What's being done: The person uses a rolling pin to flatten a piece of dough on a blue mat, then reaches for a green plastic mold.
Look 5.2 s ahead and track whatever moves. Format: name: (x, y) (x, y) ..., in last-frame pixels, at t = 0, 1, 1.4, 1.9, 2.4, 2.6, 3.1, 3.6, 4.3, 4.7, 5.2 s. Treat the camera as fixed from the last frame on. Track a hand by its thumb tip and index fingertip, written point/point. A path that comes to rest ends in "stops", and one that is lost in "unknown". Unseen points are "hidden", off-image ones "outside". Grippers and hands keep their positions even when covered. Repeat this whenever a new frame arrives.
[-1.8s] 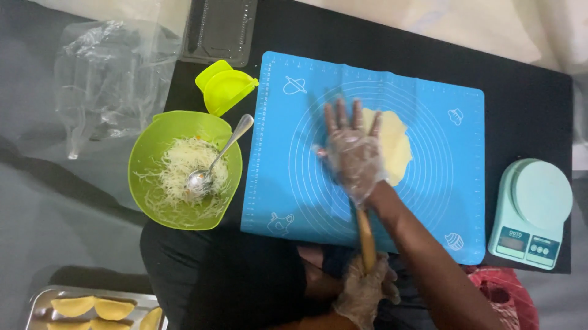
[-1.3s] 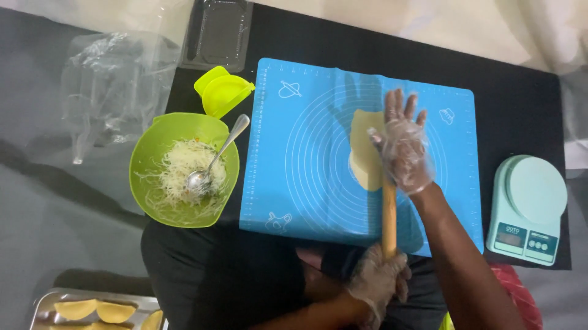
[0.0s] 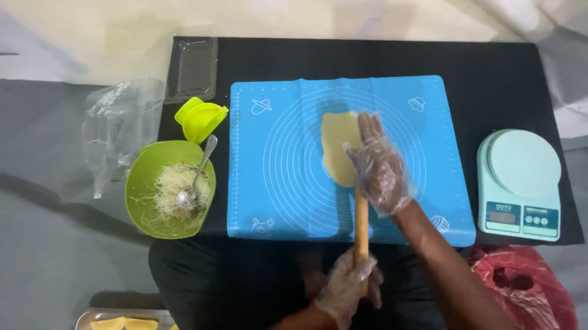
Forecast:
wooden rolling pin: (362, 218) (330, 199) (358, 189) (341, 187) (335, 177) (350, 184) (332, 185) (347, 204) (357, 220) (351, 218) (359, 213)
left hand: (372, 261)/(370, 263) (352, 233)/(352, 237) (372, 232)/(371, 233) (355, 222)/(357, 228) (347, 226)/(350, 230) (357, 220)/(360, 228) (343, 220)/(351, 227) (385, 254)/(383, 257) (385, 249)/(376, 251) (375, 260)/(370, 260) (386, 251)/(383, 249)
right hand: (344, 159)/(342, 134) (277, 146)/(280, 102) (337, 118)/(356, 83) (296, 131)/(303, 90) (340, 111)/(348, 72) (336, 114)/(349, 82) (285, 128)/(292, 87) (315, 144)/(319, 103) (307, 165)/(313, 123) (321, 157)/(344, 119) (311, 154)/(323, 114)

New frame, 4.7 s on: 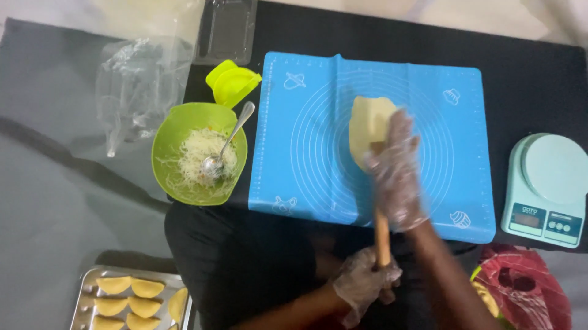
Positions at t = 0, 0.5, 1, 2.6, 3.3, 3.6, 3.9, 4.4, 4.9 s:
wooden rolling pin: (382, 225) (387, 219) (334, 228) (379, 205) (404, 213) (383, 196) (391, 197) (388, 182) (387, 190)
left hand: (399, 269)/(394, 269) (411, 261)/(406, 257) (370, 289)/(365, 276) (418, 160)/(416, 119) (459, 173)/(469, 133) (404, 136)/(395, 102) (423, 139)/(423, 102) (372, 101)/(381, 75) (411, 128)/(408, 92)
right hand: (360, 157)/(392, 118) (341, 150)/(360, 108) (346, 226)/(354, 197) (379, 216)/(362, 236) (401, 224)/(382, 242) (387, 203)/(370, 220) (387, 211)/(381, 240) (388, 233)/(384, 223) (381, 232)/(381, 220)

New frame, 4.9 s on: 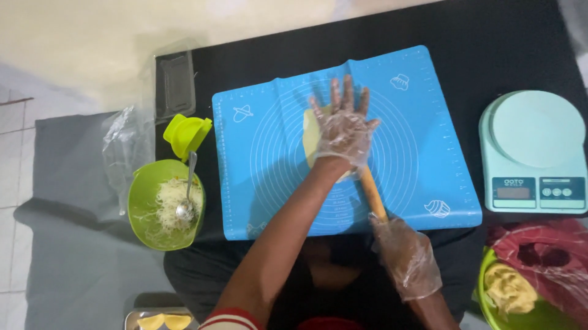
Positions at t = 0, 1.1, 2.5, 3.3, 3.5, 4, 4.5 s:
wooden rolling pin: (371, 191) (370, 194) (394, 166) (354, 185) (351, 179) (335, 190) (333, 181)
left hand: (379, 123)/(366, 87) (378, 119)/(363, 85) (420, 204)/(425, 175) (363, 203)/(366, 209) (355, 200)/(360, 211) (350, 223)/(352, 227) (347, 216)/(347, 223)
right hand: (377, 235)/(375, 222) (381, 241)/(374, 226) (396, 242)/(390, 261) (370, 148)/(367, 132) (331, 123)/(329, 92) (289, 145)/(284, 102) (306, 125)/(303, 85)

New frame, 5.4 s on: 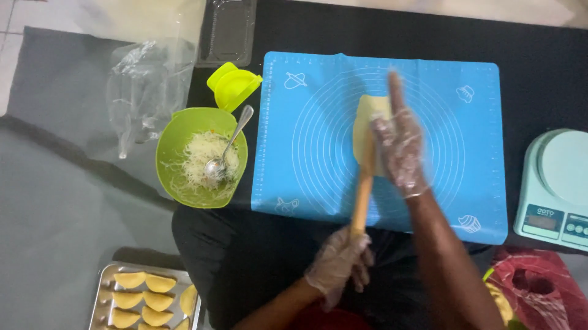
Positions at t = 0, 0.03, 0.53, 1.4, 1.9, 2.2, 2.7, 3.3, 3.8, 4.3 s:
wooden rolling pin: (365, 188) (370, 188) (361, 201) (370, 189) (348, 203) (333, 200) (352, 192) (353, 186) (335, 191) (357, 202)
left hand: (365, 238)/(367, 240) (369, 239)/(370, 241) (363, 237)/(365, 240) (368, 231)/(371, 239) (351, 238)/(349, 245) (334, 232)/(340, 241) (344, 219)/(355, 232) (352, 229)/(351, 242) (332, 221)/(336, 234) (358, 243)/(358, 250)
right hand: (374, 120)/(394, 79) (377, 120)/(398, 79) (318, 149)/(330, 101) (355, 137)/(363, 99) (307, 148)/(309, 105) (336, 118)/(321, 87) (331, 124)/(347, 86) (361, 119)/(385, 81) (301, 130)/(311, 87) (340, 129)/(354, 85)

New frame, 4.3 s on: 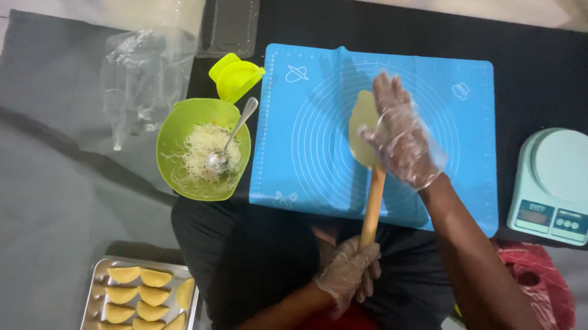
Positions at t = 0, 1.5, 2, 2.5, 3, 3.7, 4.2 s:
wooden rolling pin: (374, 202) (281, 172) (275, 146) stops
lime green plastic dumpling mold: (235, 77) (228, 96) (357, 186) (362, 250) (427, 207) (451, 199) (451, 199)
flat piece of dough: (364, 128) (364, 128) (364, 128) (364, 128) (364, 128) (364, 128) (392, 135)
left hand: (375, 245)/(374, 251) (275, 231)/(253, 209) (303, 257)/(322, 225) (362, 241)/(356, 222) (408, 195)/(399, 172) (376, 136)/(370, 130) (367, 91)/(372, 87)
right hand: (360, 126)/(377, 80) (255, 94)/(254, 89) (383, 198)/(386, 185) (393, 258)/(373, 225) (445, 210)/(446, 201) (465, 177)/(479, 169) (417, 90)/(424, 92)

